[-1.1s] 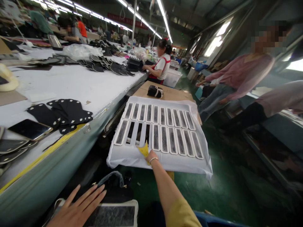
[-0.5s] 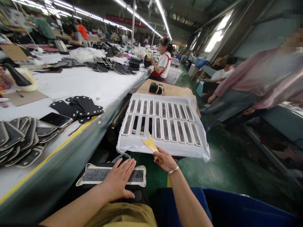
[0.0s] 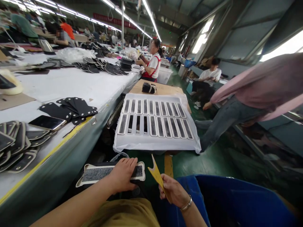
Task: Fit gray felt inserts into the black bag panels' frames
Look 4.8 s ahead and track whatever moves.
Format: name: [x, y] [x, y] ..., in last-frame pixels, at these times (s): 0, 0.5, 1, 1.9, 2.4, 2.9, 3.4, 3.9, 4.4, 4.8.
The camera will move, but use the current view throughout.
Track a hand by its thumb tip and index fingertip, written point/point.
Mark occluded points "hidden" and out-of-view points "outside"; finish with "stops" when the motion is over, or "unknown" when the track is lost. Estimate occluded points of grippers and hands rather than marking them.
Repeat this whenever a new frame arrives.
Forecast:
yellow forked plastic tool: [158, 177] [157, 176] [164, 168] [150, 162] [144, 159] [144, 162] [143, 161] [144, 161] [148, 162] [147, 162]
left hand: [135, 185]/[138, 160] [133, 189]/[141, 164] [134, 188]/[146, 169] [138, 168]/[143, 162] [136, 169]/[141, 163] [137, 170]/[138, 167] [136, 170]/[138, 167] [137, 168]/[139, 165] [136, 167]/[141, 166] [137, 168]/[143, 168]
right hand: [163, 184]/[159, 181] [159, 169]/[168, 180] [168, 168]/[156, 170] [142, 164]/[147, 170] [142, 170]/[144, 174] [143, 170]/[146, 175] [141, 169]/[143, 173] [141, 168]/[143, 172] [144, 164]/[146, 171] [144, 167]/[145, 172]

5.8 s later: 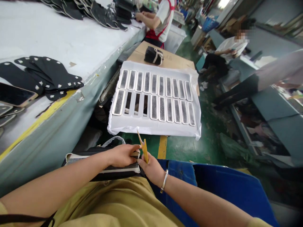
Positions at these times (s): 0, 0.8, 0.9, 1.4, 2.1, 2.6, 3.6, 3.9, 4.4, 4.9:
yellow forked plastic tool: [144, 150] [162, 162] [157, 167] [149, 163] [145, 162] [146, 163] [147, 168] [147, 171] [150, 174] [164, 194]
black bag with gray felt insert: [103, 165] [106, 171] [105, 170] [105, 168] [106, 167] [107, 171] [109, 175] [110, 176] [109, 173] [108, 171]
left hand: [135, 161]/[141, 153] [146, 166]/[142, 159] [144, 166]/[142, 161] [140, 164]/[138, 162] [144, 140]/[141, 148] [140, 150]/[136, 156] unknown
right hand: [138, 161]/[143, 163] [169, 158]/[159, 169] [161, 159]/[160, 173] [149, 153]/[151, 158] [145, 150]/[146, 155] [143, 152]/[145, 156] [140, 157]/[142, 157] [140, 158]/[143, 160] [143, 161]/[147, 166] [162, 187]/[159, 183]

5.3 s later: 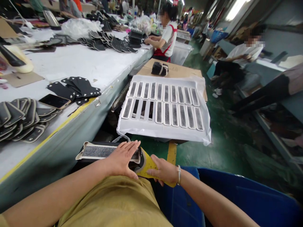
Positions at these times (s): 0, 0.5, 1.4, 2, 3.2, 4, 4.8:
yellow forked plastic tool: [151, 168] [148, 161] [148, 159] [145, 160] [144, 163] [148, 184] [160, 150]
left hand: [136, 178]/[139, 142] [140, 172]/[140, 140] [135, 163]/[142, 142] [135, 162]/[141, 141] [134, 166]/[141, 140] [130, 174]/[137, 145] [134, 165]/[138, 145]
right hand: [147, 172]/[152, 167] [146, 165]/[147, 159] [146, 163]/[148, 158] [143, 163]/[145, 159] [140, 162]/[142, 160] [141, 174]/[145, 173] [154, 147]/[155, 146]

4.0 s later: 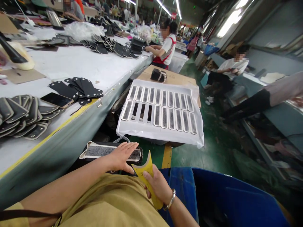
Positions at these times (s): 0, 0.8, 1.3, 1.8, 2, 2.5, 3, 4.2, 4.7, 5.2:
yellow forked plastic tool: [149, 180] [161, 149] [157, 144] [158, 138] [155, 139] [160, 152] [146, 141] [156, 151] [145, 147] [134, 143]
left hand: [132, 171]/[139, 145] [136, 163]/[139, 145] [138, 163]/[140, 147] [137, 163]/[140, 146] [136, 164]/[141, 148] [134, 163]/[140, 147] [133, 162]/[139, 147] [130, 164]/[138, 148] [139, 157]/[141, 146] [73, 135]/[88, 133]
right hand: [144, 171]/[146, 171] [155, 146]/[156, 146] [152, 139]/[150, 140] [154, 134]/[153, 137] [150, 135]/[148, 137] [154, 146]/[152, 147] [142, 141]/[143, 141] [151, 146]/[150, 148] unknown

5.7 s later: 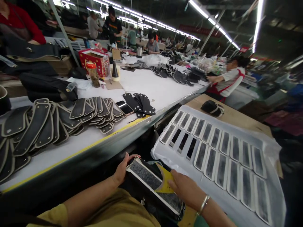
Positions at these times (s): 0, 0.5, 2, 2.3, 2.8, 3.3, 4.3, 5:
yellow forked plastic tool: [167, 183] [145, 160] [144, 164] [146, 169] [164, 180] [137, 215] [123, 189] [117, 185]
black bag with gray felt insert: [152, 189] [151, 183] [154, 187] [156, 184] [152, 189] [151, 187] [150, 181] [150, 182]
left hand: [128, 153]/[139, 157] [126, 148]/[139, 152] [132, 162]/[133, 160] [134, 157]/[140, 159] [133, 159]/[140, 158] [131, 182]/[138, 159] [131, 173]/[136, 153] [121, 152]/[135, 154]
right hand: [170, 179]/[171, 180] [143, 151]/[146, 156] [135, 155]/[141, 157] [139, 157]/[144, 163] [161, 170]/[165, 182] [136, 201]/[139, 202] [124, 178]/[119, 189] [119, 173]/[115, 183]

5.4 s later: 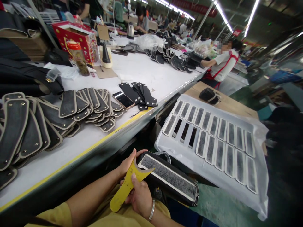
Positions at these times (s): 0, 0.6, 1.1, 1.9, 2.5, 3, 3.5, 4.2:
yellow forked plastic tool: [128, 183] [131, 183] [133, 182] [141, 182] [144, 193] [163, 168] [157, 161] [151, 152]
black bag with gray felt insert: [168, 178] [171, 179] [172, 180] [175, 182] [176, 189] [174, 189] [171, 184] [169, 188]
left hand: [135, 149]/[147, 151] [140, 149]/[148, 151] [144, 150]/[150, 152] [148, 151]/[151, 154] [155, 160]/[152, 149] [139, 167]/[142, 156] [139, 164]/[143, 156] [136, 169]/[139, 155]
right hand: [133, 173]/[126, 179] [135, 173]/[127, 181] [135, 174]/[129, 181] [142, 174]/[137, 181] [144, 182]/[146, 194] [157, 167]/[156, 162] unknown

